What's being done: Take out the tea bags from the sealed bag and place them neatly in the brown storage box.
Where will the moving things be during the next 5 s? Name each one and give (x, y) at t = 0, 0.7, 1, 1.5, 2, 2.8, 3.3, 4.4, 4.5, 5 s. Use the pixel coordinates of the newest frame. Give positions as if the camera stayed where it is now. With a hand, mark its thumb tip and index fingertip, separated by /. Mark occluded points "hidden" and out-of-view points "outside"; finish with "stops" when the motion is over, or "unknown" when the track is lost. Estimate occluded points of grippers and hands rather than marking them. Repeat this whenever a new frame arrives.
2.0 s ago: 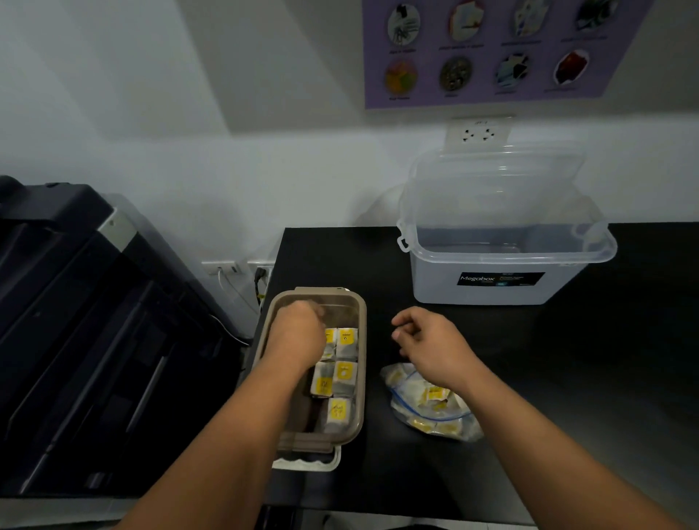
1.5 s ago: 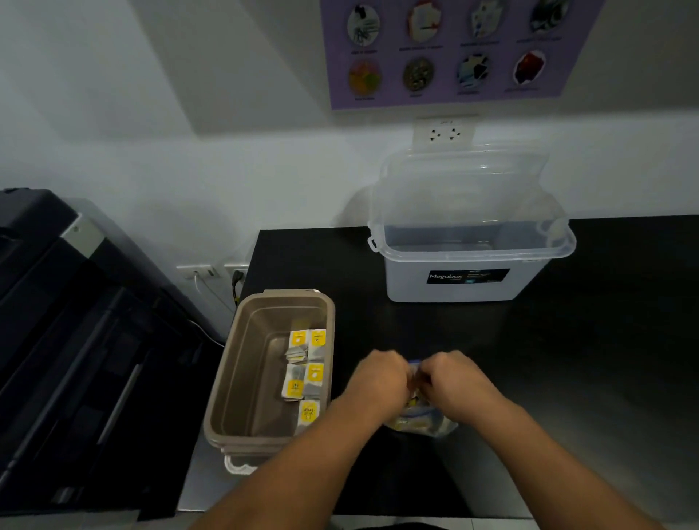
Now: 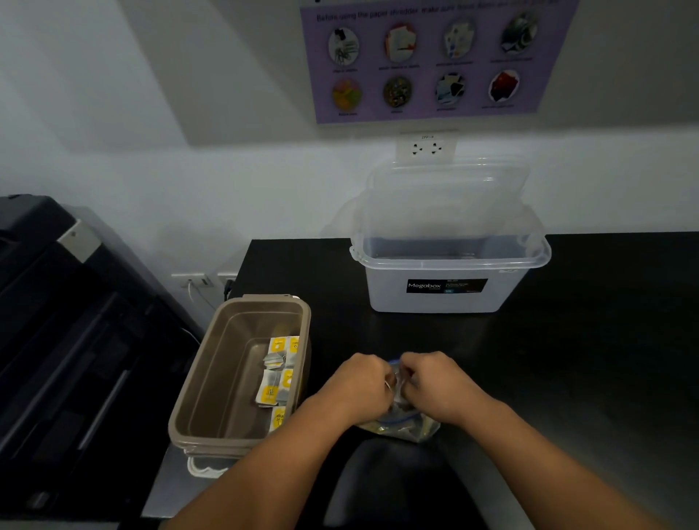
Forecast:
clear zip bag with blue seal: (401, 415) (395, 412) (391, 410) (361, 390) stops
tea bag with yellow tag: hidden (376, 378) (386, 395) (370, 352) (261, 350) (270, 383) stops
tea bag with yellow tag: hidden (400, 358) (403, 355) (405, 347) (364, 329) (330, 331) (284, 342) (253, 434) stops
left hand: (389, 384)/(390, 391) (380, 362)/(380, 360) (380, 386)/(385, 382) (360, 332)/(371, 333) (259, 345)/(270, 336) (263, 377)/(264, 364) (273, 313)/(275, 318) (233, 425)/(238, 410) (235, 427)/(236, 419) (248, 413)/(242, 421)
right hand: (406, 384)/(407, 385) (402, 356)/(397, 352) (406, 355)/(400, 349) (411, 346)/(405, 344) (370, 322)/(357, 312) (331, 331)/(318, 328) (284, 343)/(284, 325) (284, 355)/(305, 317) stops

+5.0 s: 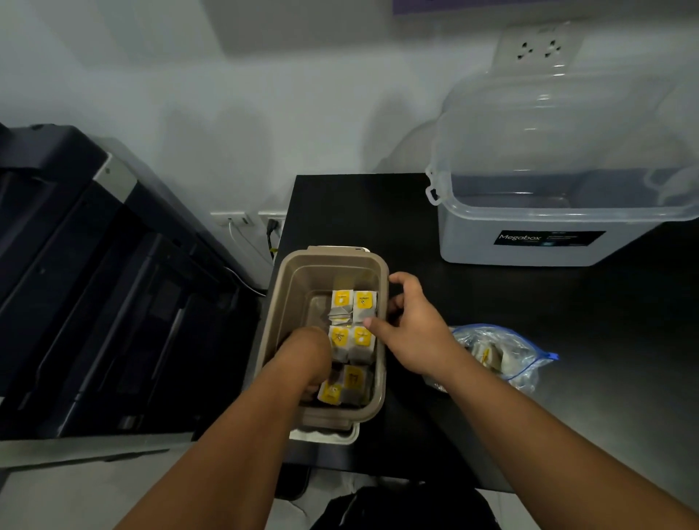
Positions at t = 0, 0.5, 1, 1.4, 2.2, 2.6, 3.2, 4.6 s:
clear zip bag with blue seal: (495, 358) (495, 358) (507, 397) (512, 396) (499, 374) (488, 375) (521, 382) (521, 382)
tea bag with yellow tag: hidden hidden hidden (477, 348) (327, 350) (326, 382) (328, 381) hidden
tea bag with yellow tag: hidden hidden hidden hidden (477, 349) (477, 346) (460, 317) (325, 380)
left hand: (322, 371)/(316, 377) (423, 298)/(427, 295) (467, 378)/(449, 364) (473, 346)/(474, 342) (324, 358)/(325, 337) (318, 380)/(315, 374) (320, 379)/(311, 383) (313, 354)/(315, 352)
right hand: (364, 317)/(387, 272) (464, 317)/(455, 308) (502, 371)/(494, 371) (494, 370)/(475, 347) (474, 335)/(478, 330) (481, 332)/(490, 335) (463, 314)/(464, 301) (379, 315)/(380, 300)

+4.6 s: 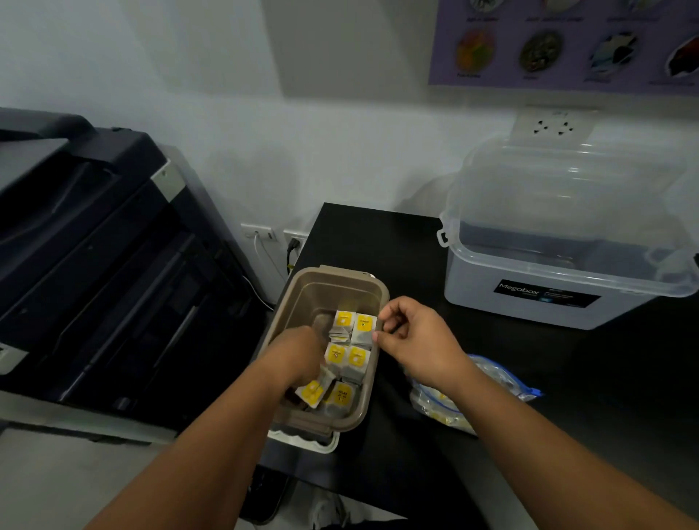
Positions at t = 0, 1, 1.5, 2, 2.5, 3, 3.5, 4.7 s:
clear zip bag with blue seal: (475, 393) (475, 393) (475, 393) (499, 413) (507, 424) (529, 438) (498, 421) (453, 407)
tea bag with yellow tag: (315, 389) (321, 404) stops
tea bag with yellow tag: hidden hidden hidden hidden hidden (489, 383) (482, 365) (317, 370)
tea bag with yellow tag: hidden hidden hidden hidden hidden hidden (472, 389) (454, 350)
left hand: (308, 364)/(311, 363) (298, 383)/(293, 389) (406, 311)/(408, 306) (455, 390)/(448, 381) (468, 400)/(453, 383) (470, 391)/(473, 386) (470, 375)/(460, 343) (326, 357)/(336, 359)
right hand: (374, 335)/(378, 322) (366, 349)/(376, 334) (443, 343)/(441, 343) (488, 407)/(479, 381) (481, 405)/(489, 382) (496, 384)/(483, 381) (481, 385)/(472, 378) (441, 353)/(438, 342)

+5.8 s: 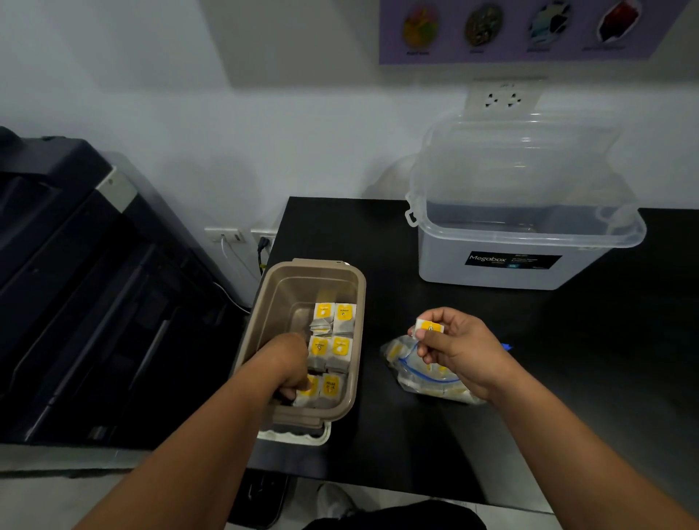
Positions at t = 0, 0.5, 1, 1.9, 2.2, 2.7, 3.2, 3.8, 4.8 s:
clear zip bag with blue seal: (430, 374) (430, 374) (430, 374) (430, 374) (430, 374) (430, 374) (430, 374) (430, 374) (468, 382)
tea bag with yellow tag: (429, 329) (423, 330) (423, 333) (364, 314) (344, 322) (322, 325) (305, 385) (310, 393) (315, 392)
left hand: (304, 387)/(300, 378) (295, 382)/(291, 379) (292, 384)/(290, 379) (351, 290)/(345, 306) (338, 307)/(329, 303) (320, 312)/(318, 300) (314, 365)/(306, 360) (302, 380)/(298, 382) (443, 350)/(450, 355)
right hand: (417, 334)/(414, 325) (413, 340)/(408, 325) (414, 347)/(407, 326) (359, 322)/(341, 305) (346, 321)/(323, 295) (326, 311)/(322, 302) (355, 321)/(362, 307) (348, 346)/(360, 327) (459, 366)/(453, 363)

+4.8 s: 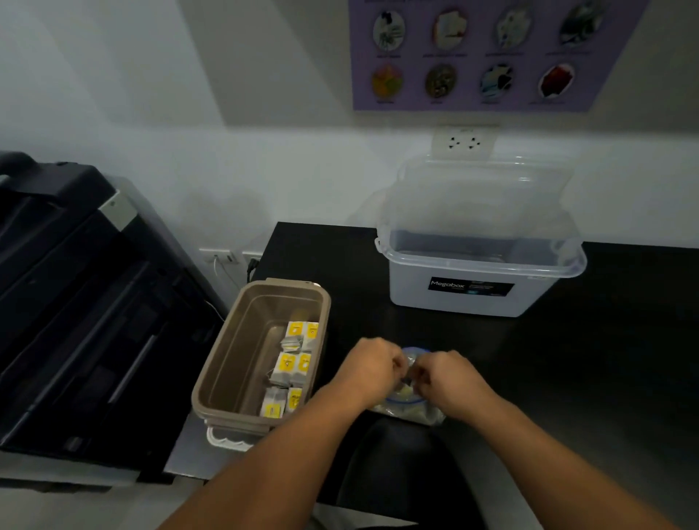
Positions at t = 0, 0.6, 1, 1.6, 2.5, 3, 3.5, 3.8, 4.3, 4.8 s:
clear zip bag with blue seal: (410, 397) (420, 393) (416, 395) (400, 382) stops
tea bag with yellow tag: hidden hidden hidden (399, 355) (277, 323) (276, 331) (282, 329) (282, 332) (276, 340) (276, 340)
tea bag with yellow tag: hidden hidden hidden (419, 375) (378, 315) (359, 325) (355, 325) (353, 311) (290, 302) (271, 317)
left hand: (399, 369)/(406, 374) (397, 385)/(388, 379) (395, 378)/(388, 373) (395, 355)/(402, 349) (265, 330)/(276, 329) (266, 341)/(275, 337) (272, 343)/(275, 344) (275, 341)/(280, 340) (280, 289)/(281, 285) (234, 295)/(237, 291)
right hand: (416, 386)/(411, 382) (421, 416)/(420, 371) (424, 397)/(417, 383) (428, 368)/(420, 361) (383, 315)/(382, 311) (366, 325)/(364, 319) (361, 324)/(357, 318) (358, 312)/(358, 307) (294, 296)/(294, 283) (267, 312)/(262, 311)

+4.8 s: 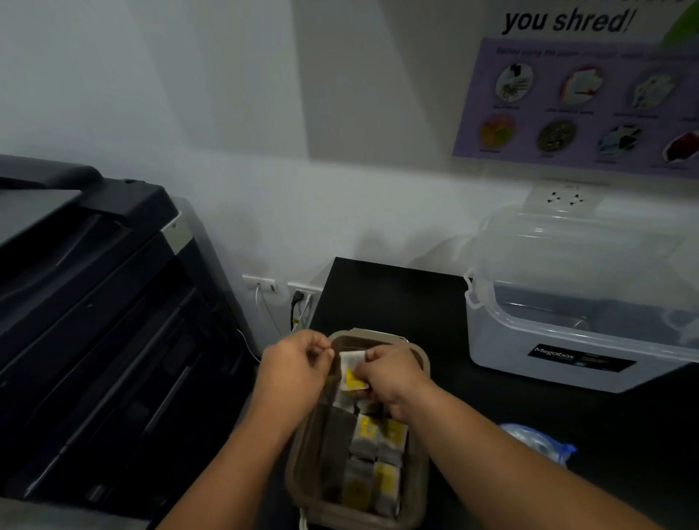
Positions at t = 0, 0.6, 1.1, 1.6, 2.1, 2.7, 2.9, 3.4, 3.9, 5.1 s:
clear zip bag with blue seal: (535, 446) (535, 446) (535, 446) (535, 446) (535, 446) (517, 471) (520, 472) (527, 478) (538, 479) (519, 475)
brown storage box: (358, 432) (364, 410) (365, 409) (361, 430) (371, 433) stops
tea bag with yellow tag: (353, 373) (347, 385) (341, 393) (345, 394) stops
tea bag with yellow tag: hidden hidden hidden hidden hidden hidden hidden (566, 443) (563, 424) (526, 395)
tea bag with yellow tag: hidden hidden hidden hidden hidden hidden hidden hidden (531, 460) (444, 347)
left hand: (330, 350)/(334, 346) (326, 363)/(330, 353) (327, 363)/(331, 355) (359, 340)/(365, 333) (523, 420)/(527, 418) (506, 473)/(485, 457) (496, 461)/(482, 450) (520, 464)/(492, 452) (525, 452)/(528, 449) (433, 350)/(446, 349)
right hand: (353, 368)/(348, 367) (359, 378)/(359, 381) (354, 393)/(355, 387) (395, 353)/(383, 350) (539, 428)/(521, 423) (527, 486)/(541, 461) (542, 468)/(543, 455) (571, 443)/(585, 454) (566, 432)/(578, 435) (526, 400)/(527, 393)

